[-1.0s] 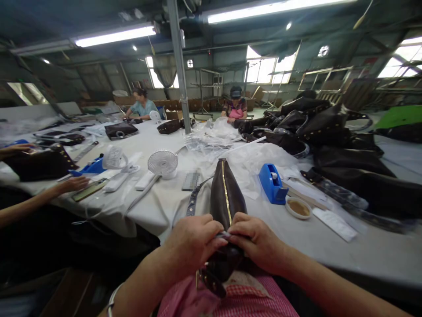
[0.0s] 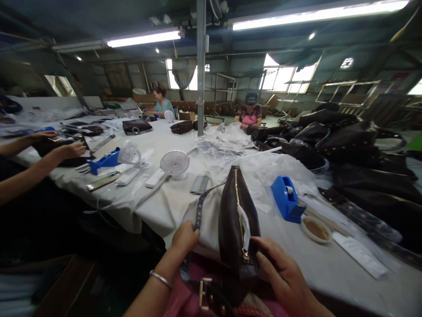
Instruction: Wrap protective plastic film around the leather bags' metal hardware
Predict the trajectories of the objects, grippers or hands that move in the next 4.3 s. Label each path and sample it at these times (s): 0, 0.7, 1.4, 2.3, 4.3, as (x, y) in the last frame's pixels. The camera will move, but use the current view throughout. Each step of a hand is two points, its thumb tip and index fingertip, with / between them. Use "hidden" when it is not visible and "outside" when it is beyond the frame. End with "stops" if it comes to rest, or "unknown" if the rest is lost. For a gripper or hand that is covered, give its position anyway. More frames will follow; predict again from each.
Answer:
dark brown leather bag with studded strap: (237, 224) (242, 224) (246, 224) (246, 229) (256, 227)
left hand: (195, 231)/(195, 231) (195, 176)/(191, 169) (189, 158)/(192, 155) unknown
right hand: (260, 256)/(251, 241) (266, 265)/(257, 245) (239, 301)/(231, 263) (239, 309)/(233, 270) (239, 285)/(231, 272)

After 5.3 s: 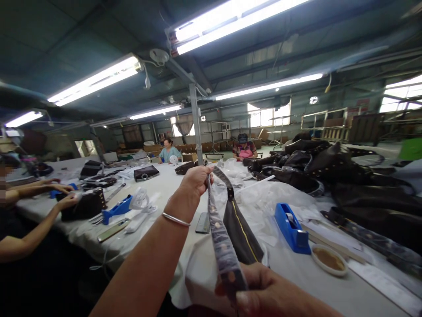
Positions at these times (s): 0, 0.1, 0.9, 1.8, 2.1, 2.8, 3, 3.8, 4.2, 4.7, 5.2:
dark brown leather bag with studded strap: (240, 241) (243, 247) (230, 255) (220, 245) (222, 249) (221, 256) (219, 257) (222, 260) (222, 255) (229, 263) (224, 257)
left hand: (215, 165)/(211, 167) (212, 162)/(210, 165) (213, 221)/(224, 223) (211, 232)/(218, 232) (207, 237)/(212, 235) (221, 230)/(225, 240) (223, 232)/(226, 238) (221, 233)/(230, 249) (238, 249)/(239, 273) (235, 267)/(242, 269) (194, 233)/(197, 235)
right hand: (243, 310)/(225, 307) (243, 286)/(243, 301) (222, 204)/(222, 209) (214, 251)/(214, 224) (226, 241)/(220, 224) (218, 252)/(214, 248) (227, 245)/(226, 235) (249, 223)/(235, 235) (224, 233)/(220, 229) (223, 213)/(225, 205) (243, 207)/(244, 198)

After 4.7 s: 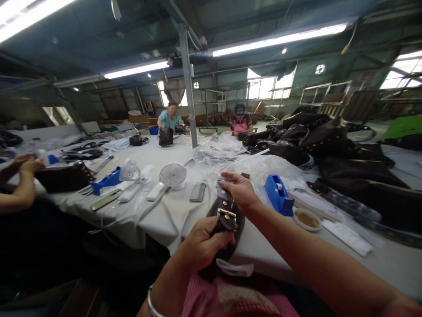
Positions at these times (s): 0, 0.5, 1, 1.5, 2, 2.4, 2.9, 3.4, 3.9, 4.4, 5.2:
dark brown leather bag with studded strap: (224, 229) (219, 224) (248, 219) (232, 221) (218, 220) (205, 222) (199, 209) (223, 216) (223, 210) (222, 212) (221, 215)
left hand: (231, 233)/(236, 234) (187, 202)/(190, 204) (232, 193)/(234, 195) (229, 141)/(226, 147) (203, 73)/(197, 74) (166, 20)/(172, 23) (133, 12)/(145, 30) (169, 181)/(178, 187) (188, 222)/(184, 226) (171, 208)/(165, 212) (199, 203)/(205, 212)
right hand: (219, 182)/(220, 175) (241, 176)/(242, 168) (241, 239)/(229, 224) (225, 218)/(232, 190) (214, 230)/(220, 193) (206, 200)/(216, 175) (195, 160)/(194, 166) (237, 153)/(240, 153) (234, 155)/(234, 159) unknown

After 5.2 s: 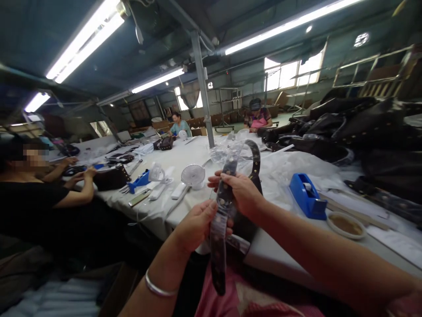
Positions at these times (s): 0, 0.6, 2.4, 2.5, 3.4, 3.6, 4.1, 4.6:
dark brown leather bag with studded strap: (241, 215) (237, 220) (245, 215) (245, 216) (247, 223) (248, 223) (260, 224) (260, 218)
left hand: (219, 203)/(225, 211) (206, 231)/(222, 253) unknown
right hand: (220, 175)/(216, 174) (234, 165)/(232, 165) (251, 156)/(253, 161) (252, 158)/(253, 163) (258, 167)/(253, 166) (257, 168)/(249, 168) (276, 188)/(273, 188) (264, 194)/(262, 190)

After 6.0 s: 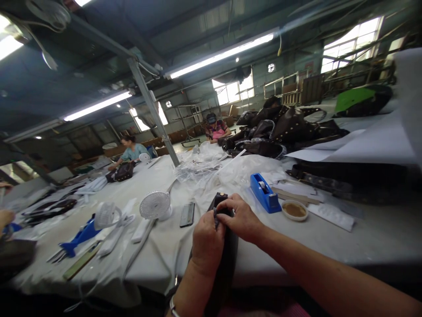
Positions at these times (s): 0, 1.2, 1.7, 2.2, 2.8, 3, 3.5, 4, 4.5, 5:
dark brown leather bag with studded strap: (223, 254) (217, 254) (219, 256) (218, 261) (207, 274) (200, 281) (200, 284) (198, 282) (200, 276) (202, 287)
left hand: (219, 218)/(219, 214) (215, 225)/(216, 221) (220, 231)/(210, 219) (213, 229)/(203, 214) (201, 225)/(203, 232) (189, 226)/(185, 238) (190, 226)/(186, 229) (186, 224)/(183, 235) (188, 227)/(186, 213) (196, 239)/(191, 235)
right hand: (220, 215)/(217, 210) (220, 218)/(218, 225) (218, 203)/(219, 210) (216, 200)/(216, 203) (210, 217)/(196, 206) (201, 228)/(194, 213) (195, 225)/(195, 227) (193, 220)/(194, 225) (187, 222)/(190, 230) (196, 221)/(195, 226)

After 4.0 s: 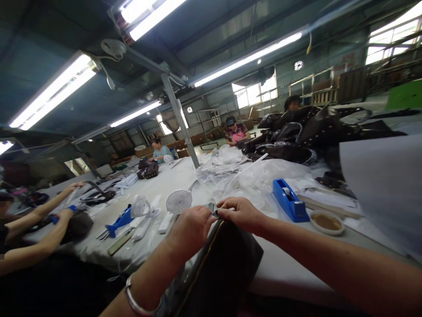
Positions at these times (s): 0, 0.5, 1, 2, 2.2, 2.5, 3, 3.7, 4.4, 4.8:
dark brown leather bag with studded strap: (224, 266) (226, 262) (227, 273) (217, 269) (218, 270) (217, 264) (216, 290) (216, 276) (216, 292) (217, 293)
left hand: (213, 215)/(211, 224) (214, 219)/(213, 206) (221, 231)/(216, 227) (200, 219)/(199, 228) (198, 222)/(197, 231) (197, 229)/(194, 234) (203, 235)/(201, 239) (200, 237)/(201, 237) (205, 238)/(207, 235) (204, 250)/(204, 235)
right hand: (219, 213)/(219, 218) (214, 214)/(217, 221) (221, 215)/(219, 219) (211, 228)/(218, 226) (207, 228)/(217, 226) (206, 235)/(213, 236) (208, 240)/(210, 241) (205, 240)/(199, 231) (205, 240)/(200, 238) (209, 243)/(203, 237)

